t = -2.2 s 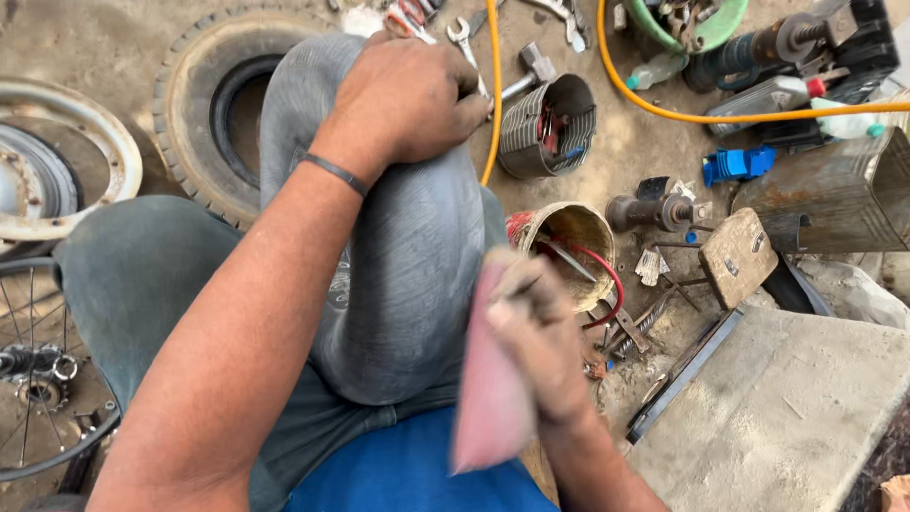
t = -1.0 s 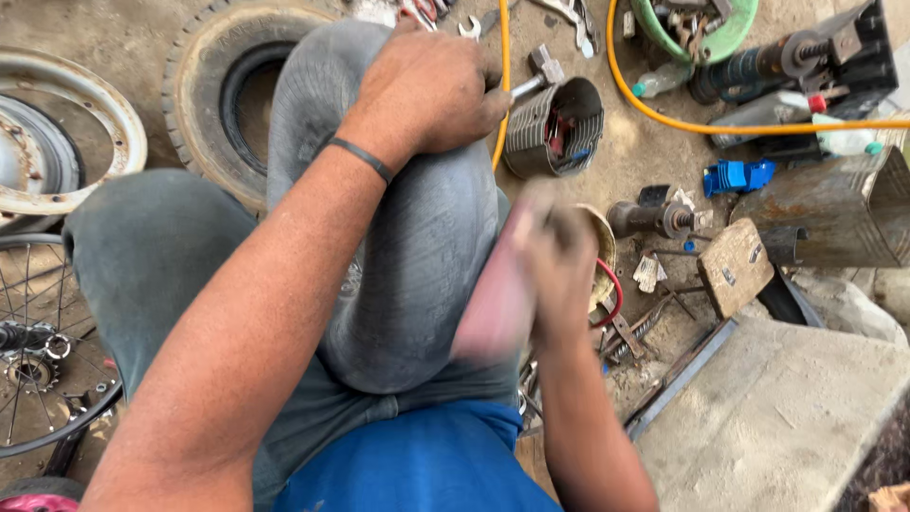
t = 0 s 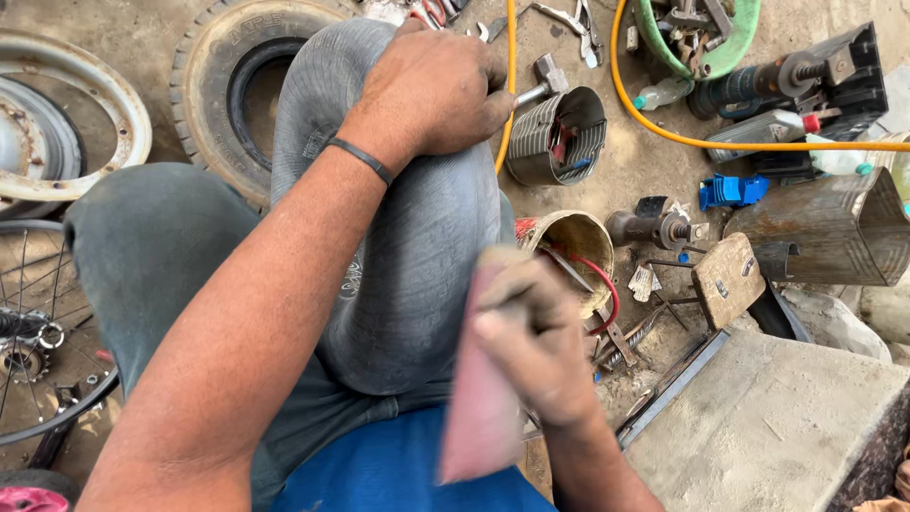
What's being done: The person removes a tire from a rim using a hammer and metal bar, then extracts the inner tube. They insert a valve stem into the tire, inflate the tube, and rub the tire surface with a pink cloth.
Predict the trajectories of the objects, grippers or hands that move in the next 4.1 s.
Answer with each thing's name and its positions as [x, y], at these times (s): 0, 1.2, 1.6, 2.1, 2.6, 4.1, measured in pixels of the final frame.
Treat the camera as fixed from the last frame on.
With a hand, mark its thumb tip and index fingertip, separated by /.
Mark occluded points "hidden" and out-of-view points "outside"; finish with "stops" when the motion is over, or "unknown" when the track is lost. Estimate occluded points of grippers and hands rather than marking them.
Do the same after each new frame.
pink sanding cloth block: [481, 370] [515, 246] [531, 213] [528, 267] [475, 324] [481, 323]
right hand: [519, 257]/[528, 231] [530, 210]/[540, 187] [549, 198]/[558, 185] [545, 220]/[554, 204] [514, 241]/[525, 215] [511, 237]/[521, 221]

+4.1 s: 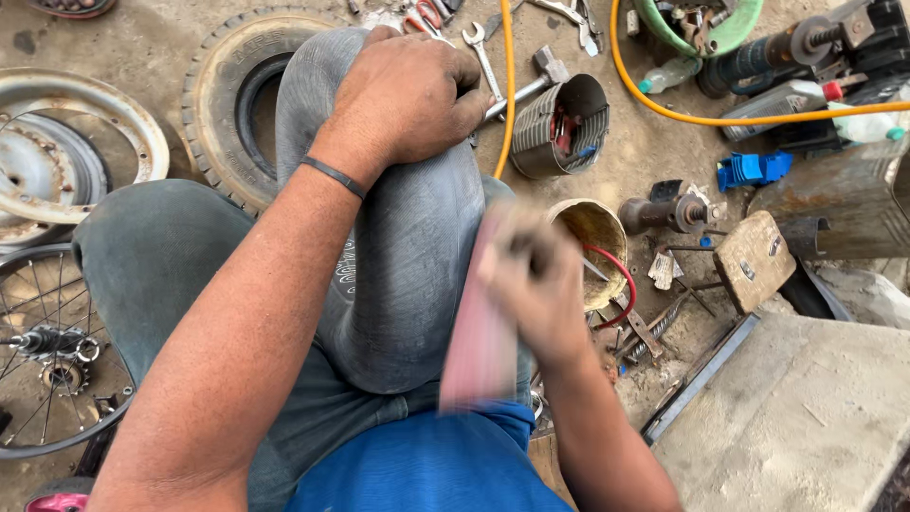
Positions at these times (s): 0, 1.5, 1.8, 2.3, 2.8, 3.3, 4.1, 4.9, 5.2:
pink sanding cloth block: [481, 313] [467, 334] [476, 360] [494, 269] [542, 215] [461, 364] [467, 340] [487, 289] [455, 331]
right hand: [504, 225]/[514, 208] [497, 255]/[504, 230] [498, 258]/[508, 241] [528, 215]/[537, 203] [563, 190]/[571, 182] [496, 262]/[507, 254] [500, 260]/[512, 241] [526, 230]/[530, 209] [477, 261]/[490, 247]

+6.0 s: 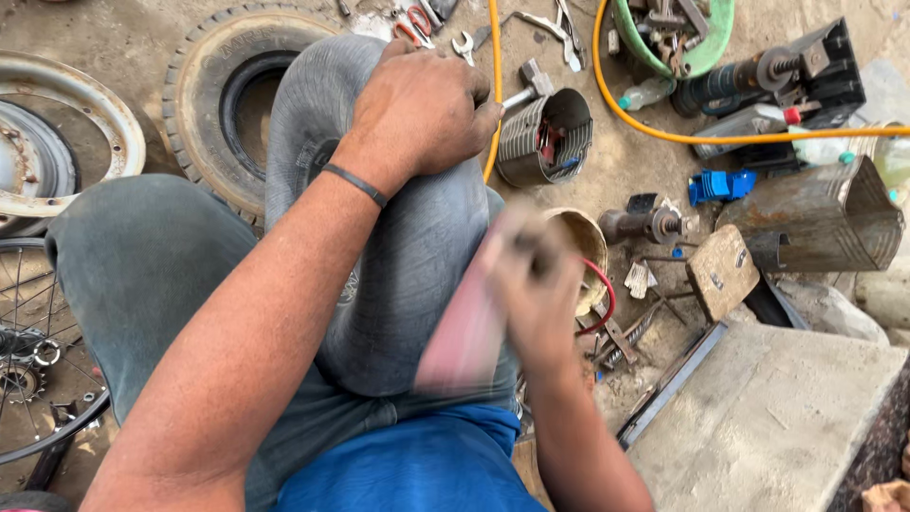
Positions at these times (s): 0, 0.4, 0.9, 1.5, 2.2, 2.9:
gray inflated inner tube: [390, 235] [389, 233] [389, 231] [371, 222] [383, 226] [379, 221]
pink sanding cloth block: [469, 306] [479, 284] [522, 207] [468, 366] [491, 370] [490, 288]
left hand: [495, 108]/[467, 110] [488, 110]/[464, 111] [492, 114]/[465, 108] [472, 116]/[446, 104] [472, 115]/[457, 98] [461, 120]/[440, 112]
right hand: [509, 234]/[518, 215] [508, 229]/[519, 213] [534, 191]/[537, 179] [488, 271]/[497, 253] [496, 280]/[498, 271] [499, 245]/[502, 232]

